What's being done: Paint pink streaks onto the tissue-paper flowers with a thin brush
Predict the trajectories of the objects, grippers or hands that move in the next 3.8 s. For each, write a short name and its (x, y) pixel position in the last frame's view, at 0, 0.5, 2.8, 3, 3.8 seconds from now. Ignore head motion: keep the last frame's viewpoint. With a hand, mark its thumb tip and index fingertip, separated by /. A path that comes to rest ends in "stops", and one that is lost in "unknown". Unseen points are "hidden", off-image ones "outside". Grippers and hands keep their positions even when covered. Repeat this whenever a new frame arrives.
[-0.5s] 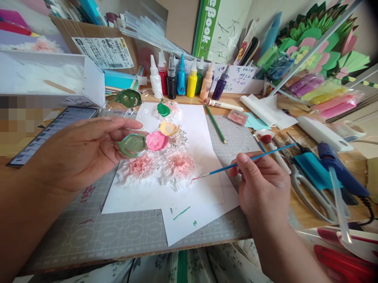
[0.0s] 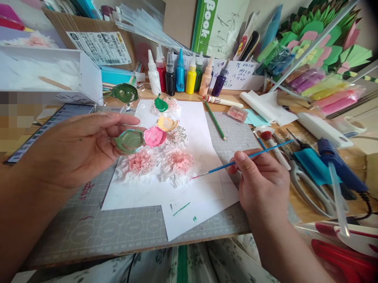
thin blue paintbrush: (242, 160) (244, 160) (239, 163) (240, 165) (242, 168)
right hand: (235, 152)/(235, 162) (238, 152)/(236, 161) (228, 156)/(228, 167) (229, 159)/(228, 171) (220, 168)/(221, 176)

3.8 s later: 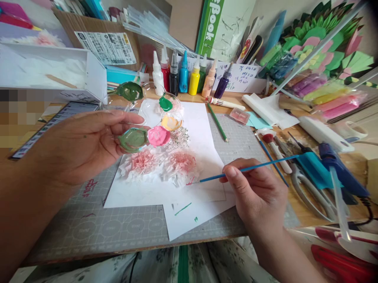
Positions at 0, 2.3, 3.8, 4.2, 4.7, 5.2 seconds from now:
thin blue paintbrush: (245, 169) (255, 164) (246, 164) (247, 164) (249, 163) (249, 160)
right hand: (222, 168)/(223, 177) (243, 157)/(241, 168) (237, 157)/(235, 170) (237, 156)/(236, 168) (237, 156)/(236, 168) (237, 153)/(235, 164)

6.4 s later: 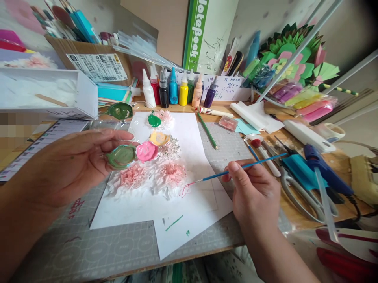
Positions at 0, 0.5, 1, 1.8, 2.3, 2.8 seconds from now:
clear plastic paint palette: (133, 133) (132, 133) (130, 132) (122, 133) stops
thin blue paintbrush: (238, 169) (237, 168) (239, 164) (189, 143) (198, 141) (209, 133)
left hand: (116, 135)/(126, 132) (115, 136)/(124, 130) (118, 138)/(124, 133) (109, 127)/(123, 139) (113, 132)/(124, 140) (111, 128)/(124, 137)
right hand: (229, 162)/(227, 172) (228, 160)/(227, 172) (236, 156)/(234, 169) (178, 144)/(168, 144) (180, 145)/(176, 151) (203, 126)/(205, 140)

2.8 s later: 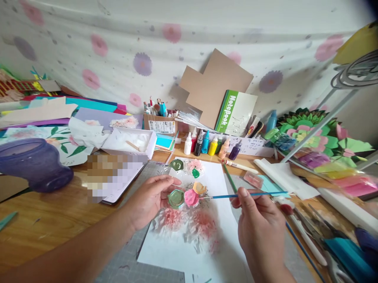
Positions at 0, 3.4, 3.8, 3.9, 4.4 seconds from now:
thin blue paintbrush: (243, 195) (261, 220) (261, 218) (260, 219) (258, 217)
left hand: (178, 178)/(179, 183) (172, 180)/(175, 177) (171, 177)/(174, 174) stops
right hand: (239, 189)/(239, 199) (255, 212)/(254, 221) (257, 210)/(257, 219) (256, 209)/(256, 220) (259, 205)/(256, 221)

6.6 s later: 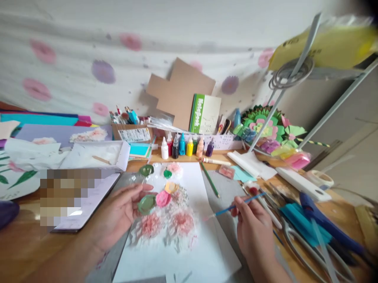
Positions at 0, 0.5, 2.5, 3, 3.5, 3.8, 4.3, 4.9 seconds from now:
right hand: (235, 196)/(235, 209) (228, 198)/(230, 208) (226, 196)/(227, 207) (223, 197)/(224, 207) (227, 197)/(230, 208) (226, 196)/(228, 208) stops

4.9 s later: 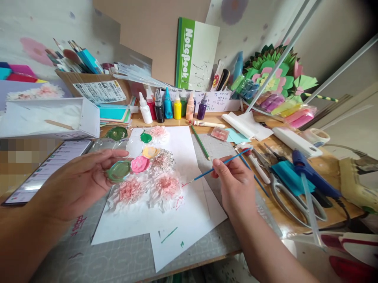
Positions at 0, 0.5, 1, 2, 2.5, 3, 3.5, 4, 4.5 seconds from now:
thin blue paintbrush: (217, 167) (215, 166) (216, 168) (219, 171) (217, 169) (217, 173) (221, 170) (223, 169) (230, 167)
right hand: (214, 160)/(214, 169) (209, 162)/(209, 171) (211, 162)/(211, 171) (218, 161)/(218, 174) (211, 163)/(211, 174) (216, 162)/(217, 176) (221, 161)/(222, 172) (223, 160)/(225, 167) (224, 160)/(226, 171)

